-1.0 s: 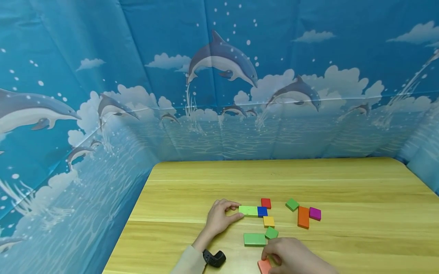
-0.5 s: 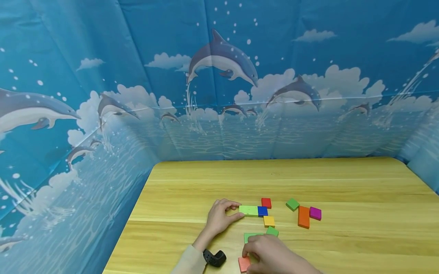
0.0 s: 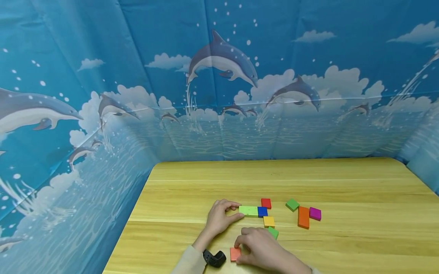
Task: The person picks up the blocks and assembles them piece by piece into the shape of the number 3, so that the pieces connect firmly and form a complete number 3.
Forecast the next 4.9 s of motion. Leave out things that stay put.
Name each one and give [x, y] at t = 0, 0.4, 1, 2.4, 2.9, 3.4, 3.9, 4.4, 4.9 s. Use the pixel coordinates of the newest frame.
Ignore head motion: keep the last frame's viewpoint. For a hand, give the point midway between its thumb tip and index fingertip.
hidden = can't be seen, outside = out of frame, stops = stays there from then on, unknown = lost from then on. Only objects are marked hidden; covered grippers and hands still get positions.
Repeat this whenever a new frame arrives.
salmon square block: [235, 254] [235, 251] [235, 243] [237, 237] stops
right hand: [242, 256] [243, 253] [244, 246] [247, 240] [248, 240] [248, 240] [251, 232] [291, 205] [299, 207]

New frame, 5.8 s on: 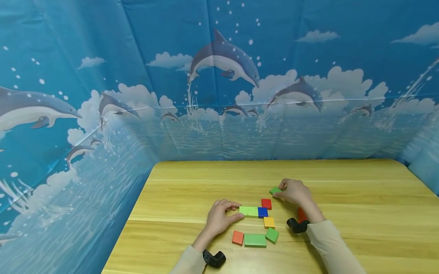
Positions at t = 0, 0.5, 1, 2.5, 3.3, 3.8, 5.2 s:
green square block: [276, 191] [271, 190] [265, 191] [263, 194] stops
orange rectangular block: [302, 216] [302, 216] hidden hidden [304, 219] [305, 215] [279, 184]
right hand: [284, 193] [279, 191] [274, 190] [271, 193] [312, 218] [313, 226] [291, 191]

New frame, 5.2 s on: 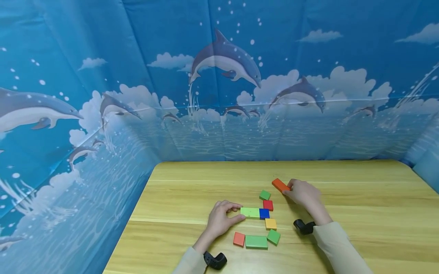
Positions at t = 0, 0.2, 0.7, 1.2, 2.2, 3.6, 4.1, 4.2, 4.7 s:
orange rectangular block: [281, 186] [275, 184] [265, 180] [258, 180] [252, 187] stops
right hand: [293, 192] [288, 188] [277, 184] [270, 181] [265, 186] [265, 187] [266, 186] [269, 186] [299, 193]

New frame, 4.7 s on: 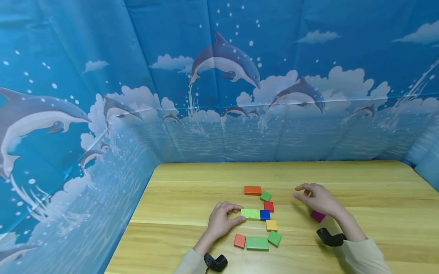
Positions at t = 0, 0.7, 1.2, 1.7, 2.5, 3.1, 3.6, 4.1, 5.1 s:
magenta square block: [318, 215] [317, 213] [297, 196] [276, 184] [248, 178] [237, 185] [238, 186] [238, 188] [239, 190]
right hand: [300, 193] [325, 215] [306, 199] [285, 186] [256, 178] [246, 184] [246, 185] [247, 186] [247, 189]

